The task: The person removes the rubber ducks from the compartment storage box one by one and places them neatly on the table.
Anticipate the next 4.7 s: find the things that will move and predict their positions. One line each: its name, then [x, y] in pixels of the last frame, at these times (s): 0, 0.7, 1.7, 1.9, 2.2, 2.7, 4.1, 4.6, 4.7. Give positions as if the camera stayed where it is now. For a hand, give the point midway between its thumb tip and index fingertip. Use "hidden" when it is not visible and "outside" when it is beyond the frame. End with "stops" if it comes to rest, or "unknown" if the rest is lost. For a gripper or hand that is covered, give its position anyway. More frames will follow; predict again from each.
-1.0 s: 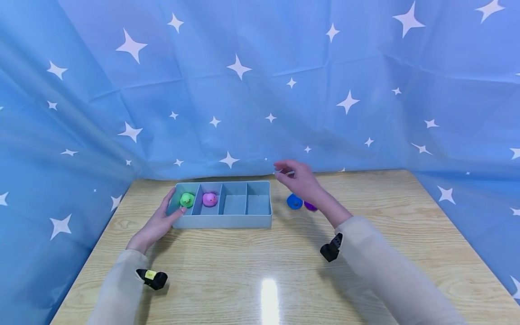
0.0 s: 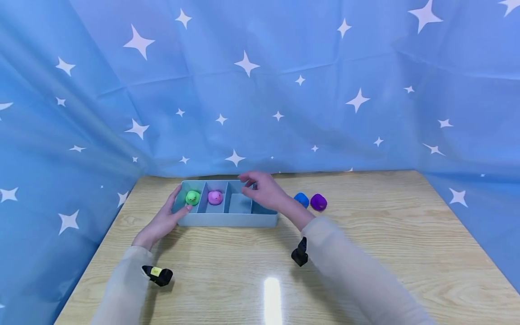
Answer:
right hand: [246, 185] [233, 190] [222, 190] [220, 188] [216, 189] [216, 191] [219, 193] [218, 200] [216, 201]

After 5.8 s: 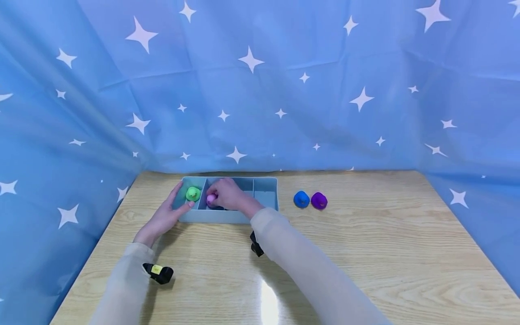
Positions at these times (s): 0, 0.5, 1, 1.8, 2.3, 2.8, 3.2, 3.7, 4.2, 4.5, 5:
pink rubber duck: [211, 200] [211, 201] [210, 198] [214, 187] [229, 187] [252, 186] [272, 185] [304, 181] [323, 184] [329, 185] [336, 190]
right hand: [213, 199] [213, 199] [212, 197] [218, 188] [234, 187] [256, 188] [277, 186] [309, 182] [330, 185] [336, 186] [344, 191]

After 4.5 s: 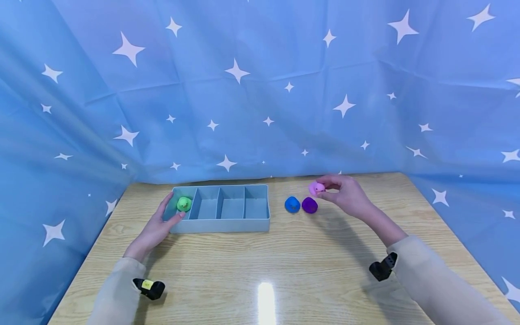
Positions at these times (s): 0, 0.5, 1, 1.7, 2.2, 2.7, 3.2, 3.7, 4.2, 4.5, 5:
pink rubber duck: [317, 189] [324, 193] [327, 199] [326, 203] stops
right hand: [323, 189] [332, 194] [335, 199] [333, 202] [334, 204] [334, 205] [334, 204] [333, 195] [325, 183] [316, 180] [302, 178]

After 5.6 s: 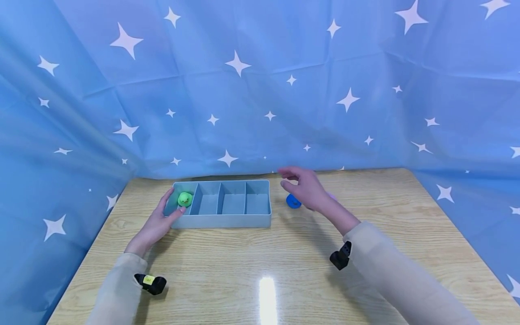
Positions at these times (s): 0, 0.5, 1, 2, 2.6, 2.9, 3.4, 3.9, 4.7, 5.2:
right hand: [286, 177] [275, 176] [258, 178] [220, 185] [207, 188] [196, 193] [181, 190] [183, 194] [182, 197] [184, 202]

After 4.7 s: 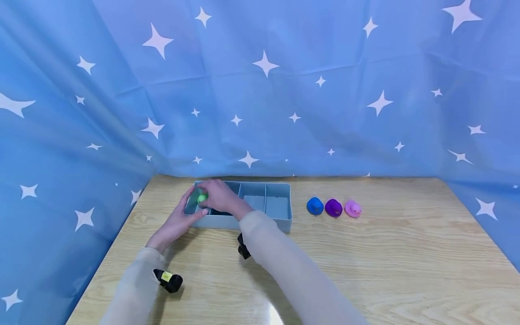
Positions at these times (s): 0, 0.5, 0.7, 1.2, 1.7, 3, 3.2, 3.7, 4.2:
green rubber duck: [202, 198] [201, 199] [201, 199] [199, 203] [197, 200] [230, 190] [239, 189] [253, 192] [267, 195]
right hand: [203, 196] [205, 201] [205, 202] [202, 201] [201, 197] [234, 189] [244, 188] [258, 192] [272, 194]

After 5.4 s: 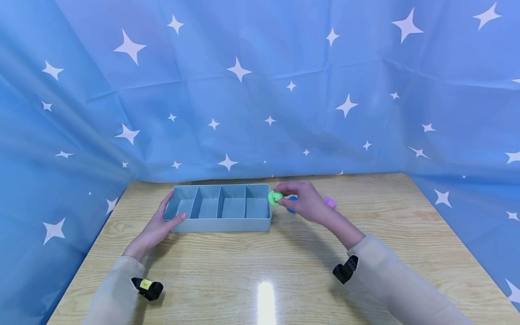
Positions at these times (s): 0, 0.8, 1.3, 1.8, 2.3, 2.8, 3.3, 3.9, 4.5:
green rubber duck: [275, 198] [284, 192] [297, 189] [315, 189] [327, 193] [334, 195] [337, 196] [339, 198] [342, 197]
right hand: [282, 197] [293, 192] [306, 190] [324, 189] [336, 193] [344, 196] [347, 196] stops

